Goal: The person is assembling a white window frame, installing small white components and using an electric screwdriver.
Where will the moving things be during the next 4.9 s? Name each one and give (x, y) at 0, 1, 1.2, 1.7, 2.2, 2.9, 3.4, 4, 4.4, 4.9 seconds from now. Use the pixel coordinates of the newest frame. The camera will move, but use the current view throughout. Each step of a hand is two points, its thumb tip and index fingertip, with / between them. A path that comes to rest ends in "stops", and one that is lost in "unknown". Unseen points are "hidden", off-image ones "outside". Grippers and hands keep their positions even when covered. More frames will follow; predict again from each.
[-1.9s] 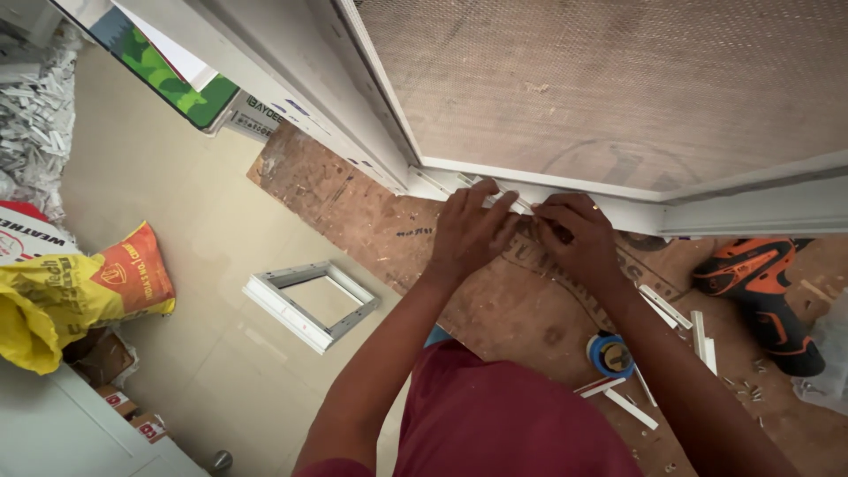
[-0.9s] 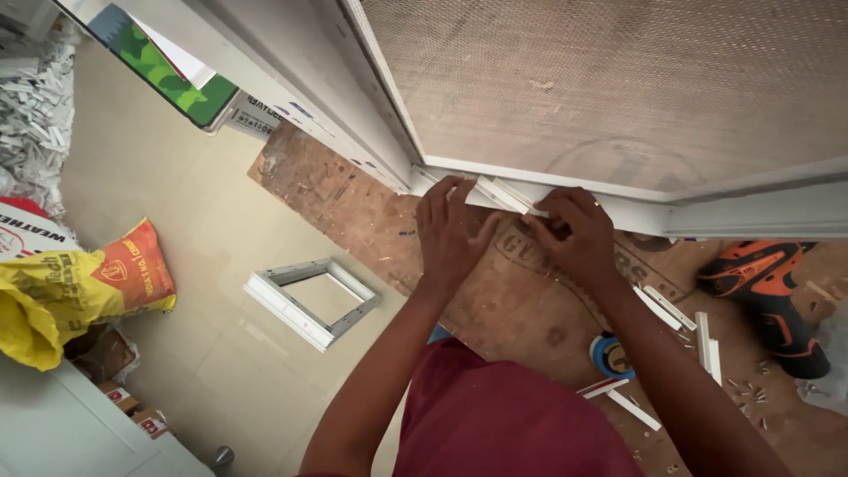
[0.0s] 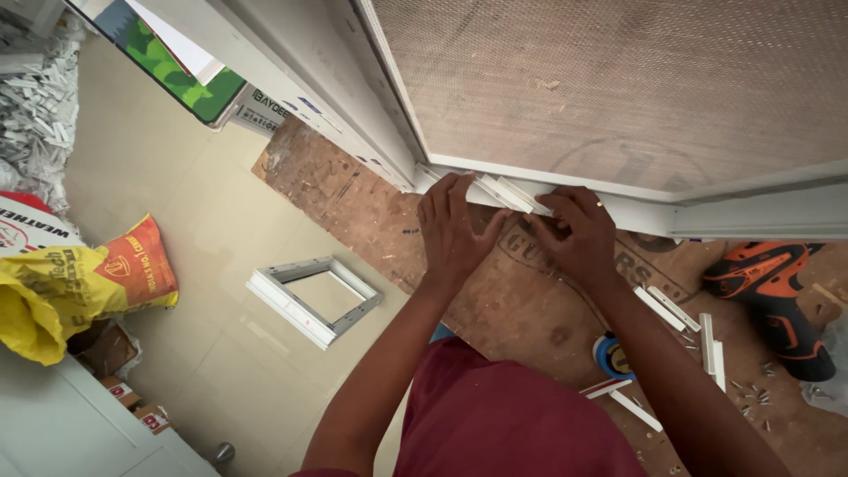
short white plastic strip: (522, 197) (533, 197) (532, 196) (532, 240) (515, 267) (515, 267) (515, 267) (537, 258) (548, 213) (508, 199)
left hand: (506, 212)/(468, 174) (506, 216)/(493, 187) (514, 224)/(506, 189) (533, 257)/(545, 246) (499, 246)/(503, 207) (499, 228)/(495, 195) (502, 225)/(504, 195) (494, 219)/(504, 195) (490, 221)/(502, 198) (501, 225)/(503, 200)
right hand: (528, 218)/(540, 198) (547, 221)/(536, 209) (553, 220)/(551, 210) (552, 215)/(556, 204) (516, 219)/(514, 195) (524, 211)/(526, 207) (521, 215)/(527, 204) (557, 281)/(555, 259) (569, 234)/(567, 215) (534, 222)/(524, 201)

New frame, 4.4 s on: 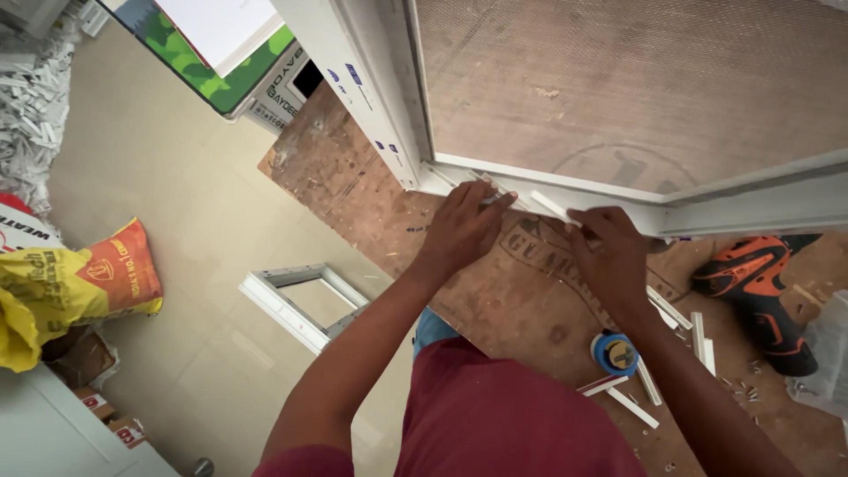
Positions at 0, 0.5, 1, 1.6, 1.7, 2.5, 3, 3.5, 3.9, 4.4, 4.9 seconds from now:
short white plastic strip: (554, 208) (516, 194) (514, 196) (516, 195) (517, 194) (521, 197) (518, 192) (512, 195) (509, 193) (515, 187) (509, 191)
short white plastic strip: (669, 307) (669, 307) (669, 307) (669, 307) (669, 307) (669, 307) (668, 306) (658, 290) (583, 227) (533, 193) (518, 192)
left hand: (497, 217)/(510, 194) (508, 221)/(511, 196) (514, 214)/(512, 192) (515, 213)/(519, 193) (516, 213)/(518, 193) (518, 212)/(520, 192) (520, 213)/(522, 191) (520, 211)/(520, 190) (517, 210)/(518, 188) (514, 207)/(514, 186) (510, 215)/(512, 190)
right hand: (572, 231)/(570, 212) (539, 219)/(530, 198) (540, 221)/(527, 197) (541, 223)/(532, 197) (540, 224)/(534, 198) (567, 243)/(565, 216) (683, 327)/(683, 303) (663, 302)/(653, 274) (610, 241)/(615, 237) (556, 197)/(565, 196) (582, 232)/(592, 214)

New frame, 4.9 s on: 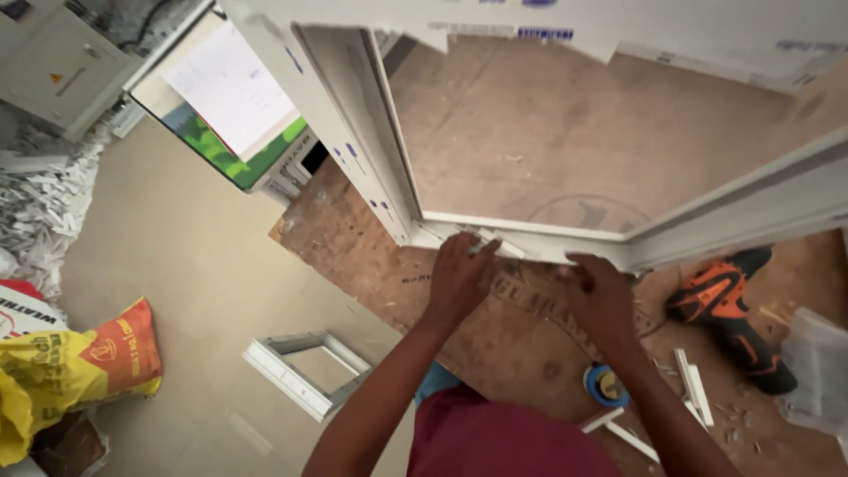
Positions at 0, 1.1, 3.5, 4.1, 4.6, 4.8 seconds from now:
blue tape measure: (606, 386) (586, 400) (679, 237) (568, 268) stops
left hand: (496, 264)/(496, 241) (558, 361)/(569, 336) (280, 137)/(275, 125) (384, 246)/(382, 236) stops
right hand: (563, 275)/(570, 258) (565, 410)/(570, 375) (756, 241)/(749, 216) (560, 277)/(550, 265) stops

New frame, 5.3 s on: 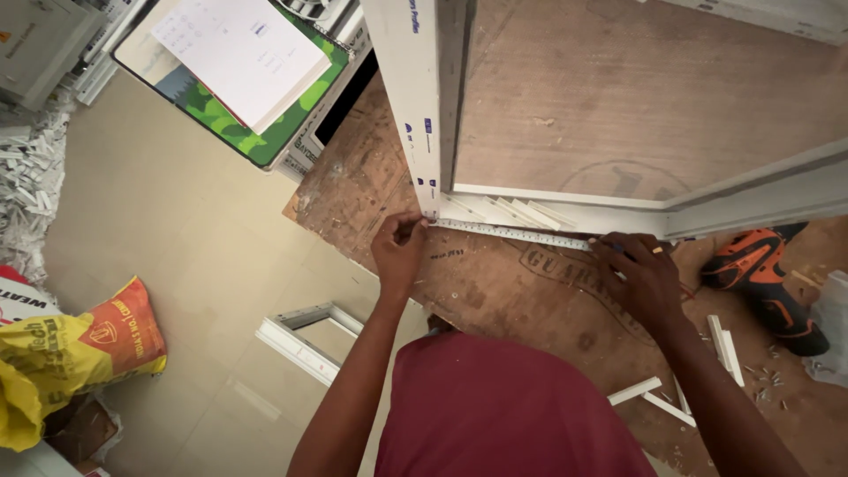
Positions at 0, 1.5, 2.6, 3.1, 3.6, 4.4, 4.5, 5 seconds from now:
blue tape measure: (615, 248) (614, 240) outside outside outside outside outside outside
left hand: (423, 222)/(417, 214) (421, 218)/(417, 212) (349, 63)/(326, 42) outside outside outside outside outside
right hand: (602, 258)/(595, 244) (604, 246)/(594, 234) outside outside outside outside outside outside

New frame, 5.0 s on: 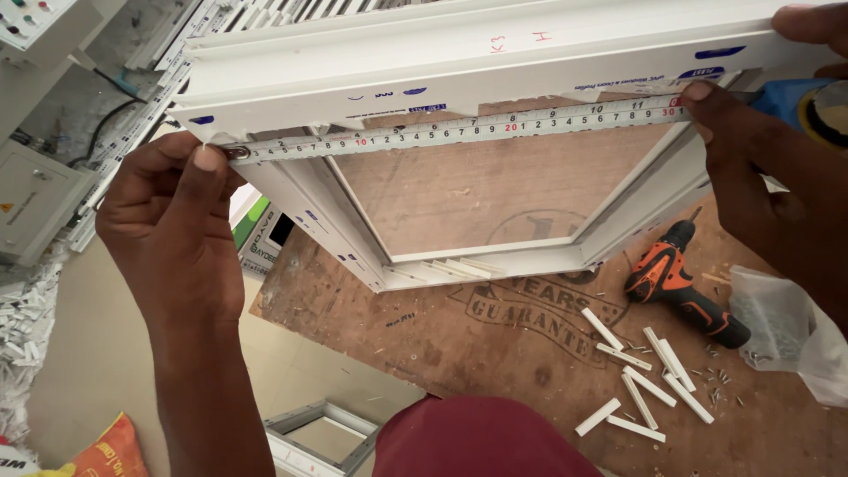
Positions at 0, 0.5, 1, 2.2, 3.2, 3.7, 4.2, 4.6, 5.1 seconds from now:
blue tape measure: (804, 110) (801, 111) (800, 112) (556, 286) stops
left hand: (207, 155)/(191, 144) (206, 155)/(190, 144) (202, 151)/(189, 140) (378, 301)/(373, 296) (377, 297)/(371, 288) (376, 295)/(369, 287) (448, 308)/(443, 292) (526, 322)/(512, 274) (507, 309)/(509, 275)
right hand: (727, 136)/(698, 102) (722, 139)/(691, 107) (724, 133)/(696, 100) (548, 296)/(538, 284) (541, 292)/(534, 283) stops

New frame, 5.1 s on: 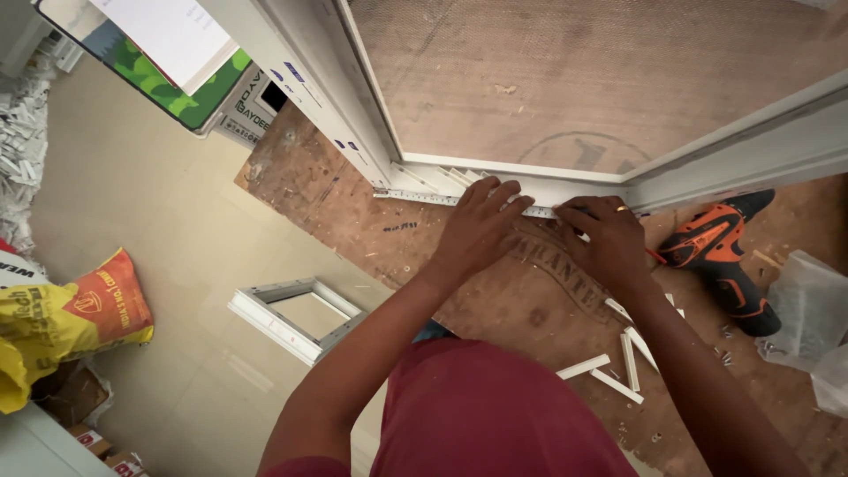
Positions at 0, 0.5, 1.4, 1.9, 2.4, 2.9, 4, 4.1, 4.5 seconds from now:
left hand: (516, 237)/(529, 199) (511, 224)/(517, 192) (505, 238)/(513, 185) (506, 231)/(510, 187) (504, 229)/(509, 185) (523, 202)/(510, 184) (512, 200)/(510, 187) (514, 198)/(509, 186) (516, 202)/(504, 183)

